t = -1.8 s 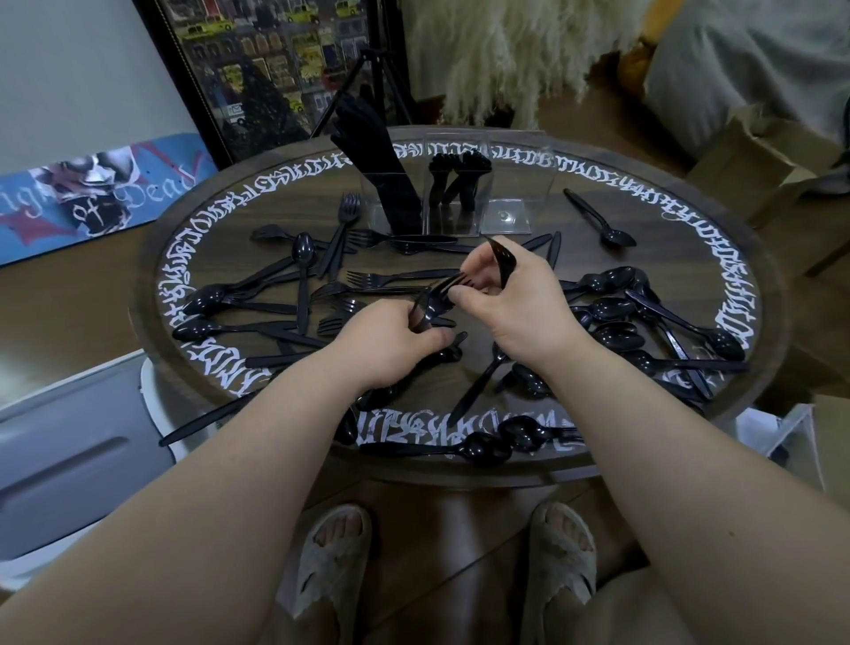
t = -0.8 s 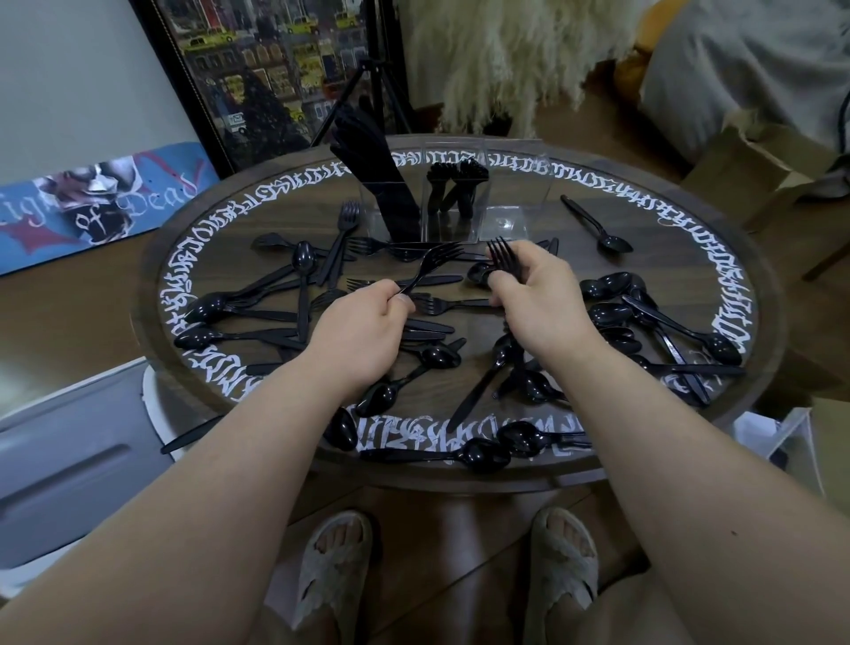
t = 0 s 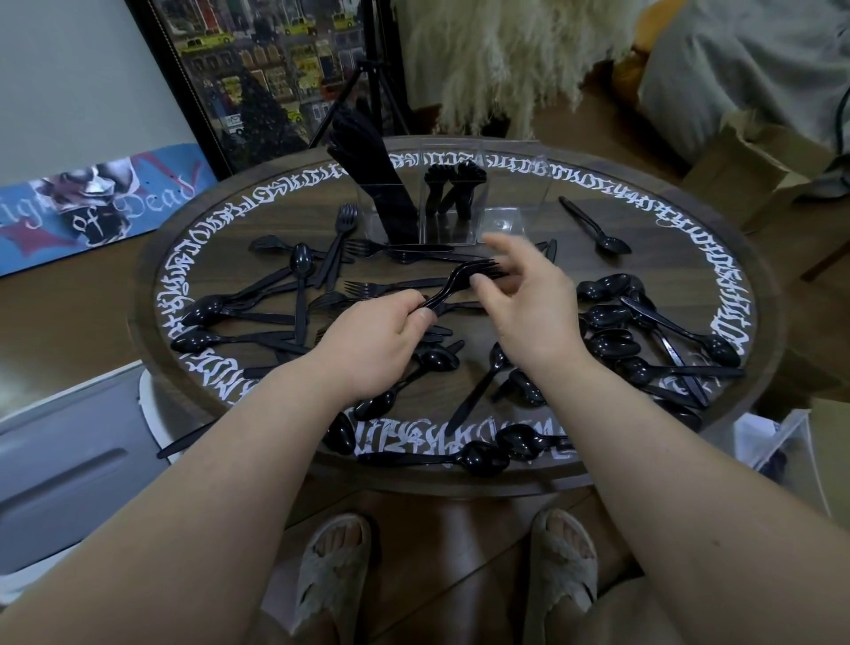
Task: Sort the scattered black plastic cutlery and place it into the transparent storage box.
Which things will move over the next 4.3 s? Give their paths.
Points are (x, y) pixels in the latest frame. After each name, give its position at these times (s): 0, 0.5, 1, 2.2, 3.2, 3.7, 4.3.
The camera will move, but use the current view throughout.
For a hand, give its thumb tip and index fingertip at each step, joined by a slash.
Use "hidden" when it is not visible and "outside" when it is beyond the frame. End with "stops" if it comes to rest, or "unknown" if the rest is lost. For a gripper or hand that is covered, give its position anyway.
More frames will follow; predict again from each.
bunch of black plastic forks: (449, 287) (455, 255) (483, 115) hidden hidden hidden hidden
bunch of black plastic forks: hidden hidden hidden hidden (401, 273) (418, 240) (414, 240)
left hand: (428, 302)/(432, 319) (413, 265)/(430, 243) (415, 214)/(417, 162) (365, 312)/(366, 289) (323, 278)/(311, 267) (320, 290)/(318, 274) (320, 295)/(314, 298)
right hand: (474, 274)/(478, 240) (490, 254)/(480, 233) (515, 97)/(506, 79) (434, 304)/(431, 293) (406, 279)/(414, 280) (417, 248)/(419, 232) (407, 251)/(417, 248)

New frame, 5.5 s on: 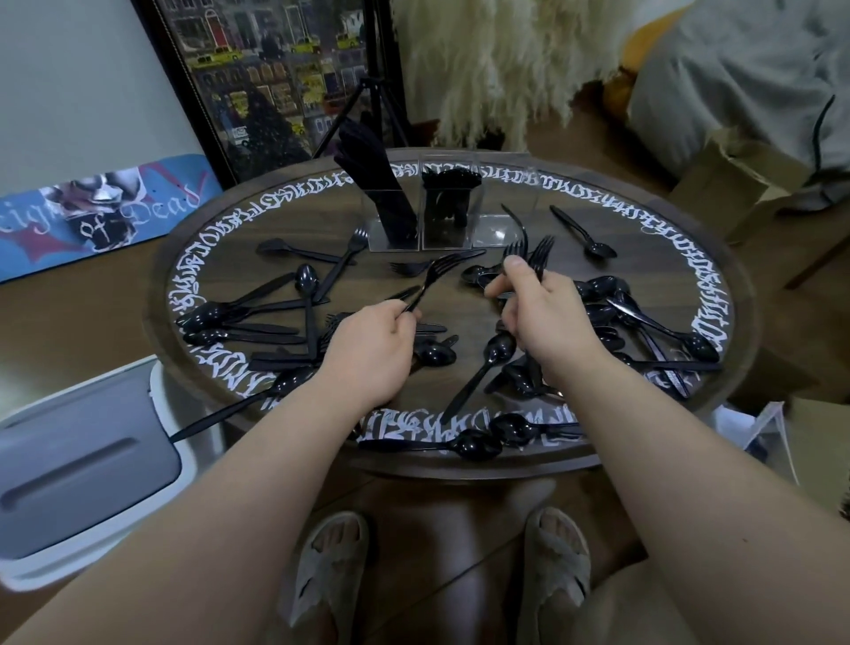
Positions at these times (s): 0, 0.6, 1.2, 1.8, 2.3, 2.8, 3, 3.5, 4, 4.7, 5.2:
bunch of black plastic forks: (527, 259) (487, 264) (494, 271) (482, 272) (475, 275) (468, 284) (444, 279) (433, 290) (431, 286) (471, 206) (478, 146)
left hand: (406, 303)/(421, 313) (472, 338)/(441, 285) (409, 294)/(417, 306) (480, 337)/(434, 320) (407, 302)/(412, 317) (410, 286)/(407, 316) (419, 281)/(413, 317) (432, 311)/(429, 322) (415, 289)/(409, 295) (400, 231)/(395, 185) (429, 205)/(429, 149)
right hand: (508, 258)/(485, 293) (448, 276)/(459, 289) (476, 256)/(460, 286) (446, 281)/(448, 306) (463, 225)/(440, 270) (467, 263)/(457, 273) (453, 275)/(462, 266) (467, 250)/(447, 253) (463, 260)/(448, 277) (519, 206)/(512, 177) (506, 123)/(495, 110)

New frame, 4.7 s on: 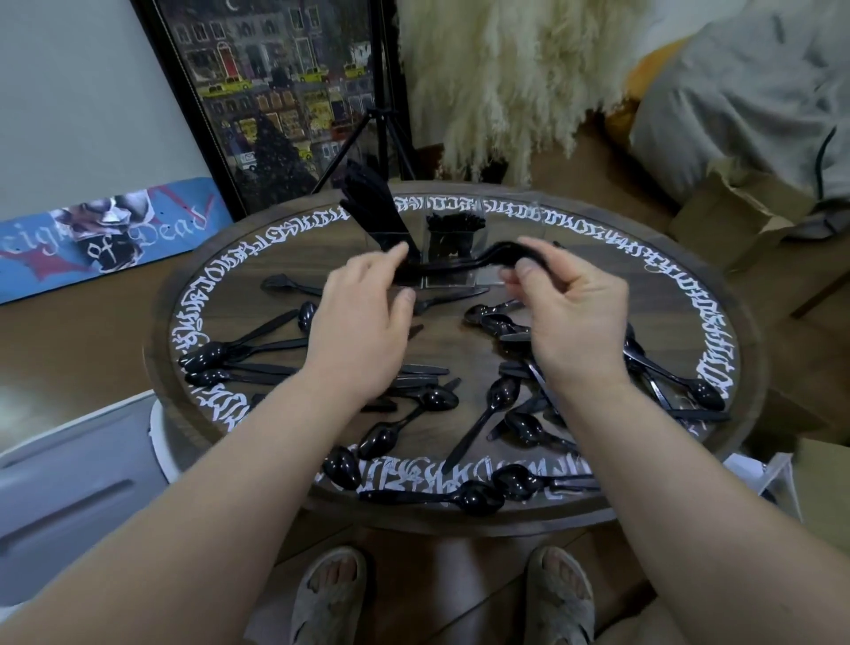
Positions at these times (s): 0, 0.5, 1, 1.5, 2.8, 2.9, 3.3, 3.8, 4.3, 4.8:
bunch of black plastic forks: (475, 262) (482, 195) hidden hidden hidden hidden hidden hidden hidden hidden
black plastic fork: (343, 304) (343, 304) (343, 304) (343, 304) (365, 284) (377, 283) hidden hidden hidden hidden
bunch of black plastic forks: hidden hidden hidden hidden hidden hidden (425, 297) (410, 330) (415, 344) (506, 329)
black plastic fork: hidden hidden hidden hidden hidden hidden hidden (386, 387) (355, 329) (365, 325)
black plastic spoon: (311, 335) (311, 335) (311, 335) (311, 335) (311, 335) (311, 335) (375, 349) (367, 341) stops
left hand: (404, 284)/(400, 238) (433, 251)/(434, 196) (412, 266)/(429, 206) (315, 345)/(291, 309) (337, 361)/(329, 347) (354, 383)/(344, 362) (350, 363)/(346, 358) (351, 340)/(352, 343) (323, 325)/(329, 312) (351, 291)/(347, 292)
right hand: (523, 264)/(517, 235) (511, 175)/(500, 161) (486, 246)/(478, 189) (433, 306)/(414, 288) (365, 315)/(374, 321) (372, 314)/(380, 320) (410, 310)/(422, 325) (386, 372)/(420, 358) (414, 371)/(425, 376) (482, 344)/(474, 351)

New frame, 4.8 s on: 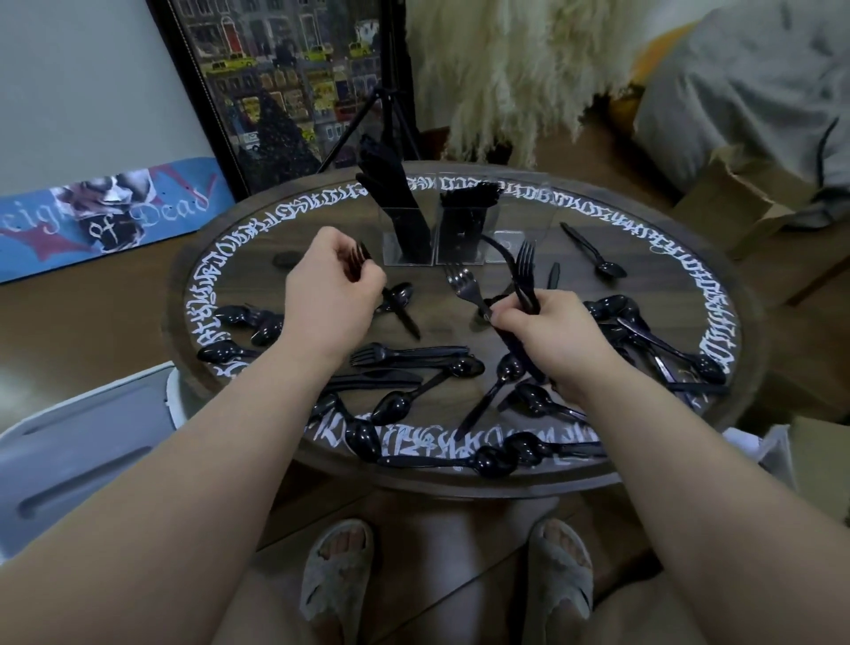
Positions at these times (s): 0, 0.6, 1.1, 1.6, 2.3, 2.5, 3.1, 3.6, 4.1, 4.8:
bunch of black plastic forks: (521, 299) (508, 314) (503, 322) (503, 287) (450, 323) (450, 316) (467, 311) (474, 294) (524, 137) (497, 182)
black plastic fork: (385, 293) (466, 306) (429, 292) (430, 292) hidden hidden hidden hidden hidden hidden
left hand: (370, 261)/(367, 261) (481, 312)/(483, 328) (443, 296)/(450, 311) (440, 293)/(447, 315) (464, 297)/(467, 321) (467, 304)/(463, 329) (467, 325)/(456, 333) (446, 303)/(460, 301) (416, 225)/(416, 177) (415, 251)/(426, 202)
right hand: (496, 314)/(489, 320) (478, 345)/(484, 351) (486, 309)/(479, 327) (506, 265)/(475, 298) (460, 317)/(465, 332) (479, 302)/(478, 268) (510, 286)/(496, 267) (516, 285)/(506, 266) (577, 124)/(568, 97) (454, 209)/(444, 174)

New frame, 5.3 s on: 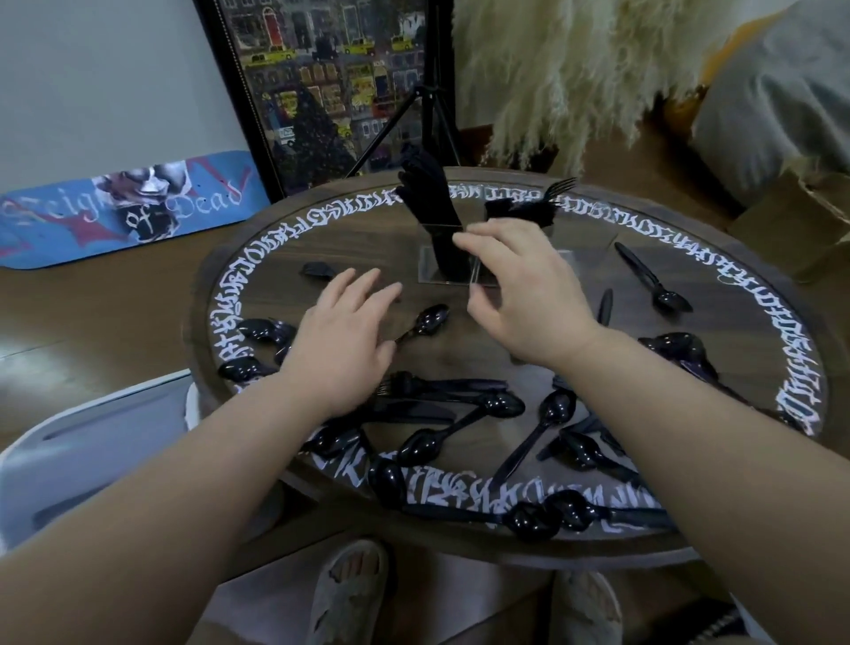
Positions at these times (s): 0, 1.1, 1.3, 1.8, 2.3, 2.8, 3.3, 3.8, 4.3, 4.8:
black plastic fork: (323, 274) (409, 311) (375, 298) (393, 292) hidden hidden hidden hidden hidden hidden
bunch of black plastic forks: hidden hidden hidden hidden (435, 332) (458, 327) (440, 361) (447, 358) (485, 343) (517, 358)
black plastic spoon: (287, 460) (287, 460) (287, 460) (287, 460) (287, 460) (311, 442) (338, 404) (346, 382) stops
left hand: (391, 339)/(393, 277) (319, 369)/(316, 319) (305, 371)/(305, 340) (317, 371)/(312, 343) (326, 438)/(315, 407) (321, 429)/(309, 429) (331, 399)/(328, 376) (340, 388)/(334, 362) (452, 404)/(436, 392) (421, 358)/(425, 372)
right hand: (475, 283)/(461, 236) (424, 316)/(415, 307) (369, 316)/(377, 317) (382, 322)/(389, 325) (437, 342)/(440, 327) (458, 336)/(457, 346) (428, 394)/(438, 374) (447, 382)/(453, 382) (440, 365)/(454, 374) (510, 332)/(478, 355)

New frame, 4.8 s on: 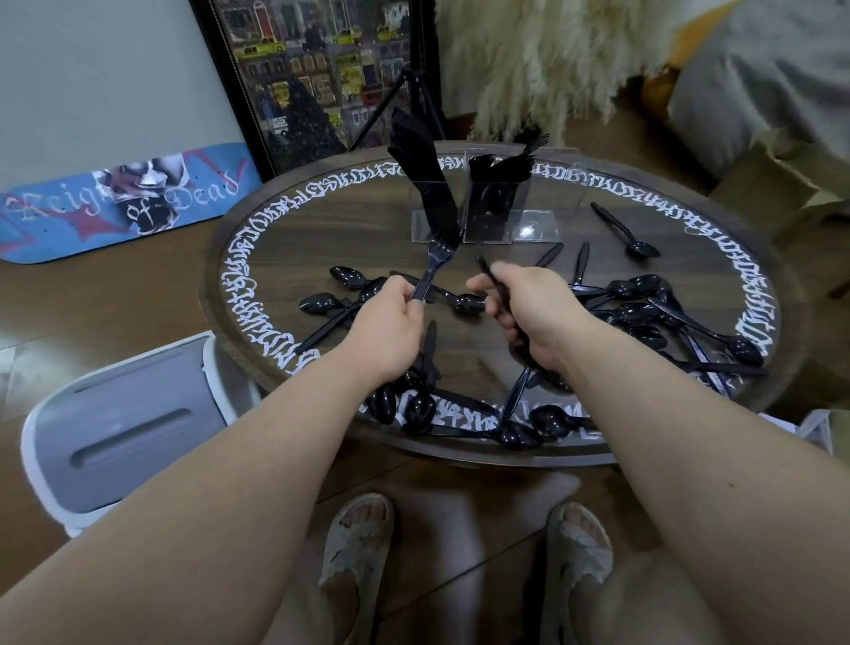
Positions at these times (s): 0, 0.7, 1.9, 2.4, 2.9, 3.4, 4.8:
bunch of black plastic forks: (499, 289) (464, 268) (468, 273) (582, 81) (511, 146) (521, 154) (507, 184)
left hand: (415, 293)/(419, 306) (450, 295)/(446, 320) (442, 282)/(436, 304) (451, 201)/(452, 153) (481, 193)/(471, 128) (499, 189)/(492, 131) (417, 405)/(397, 370)
right hand: (493, 265)/(465, 288) (454, 275)/(468, 285) (488, 264)/(480, 260) (623, 65)/(616, 51) (501, 143)/(494, 115) (543, 145)/(527, 140) (570, 420)/(558, 366)

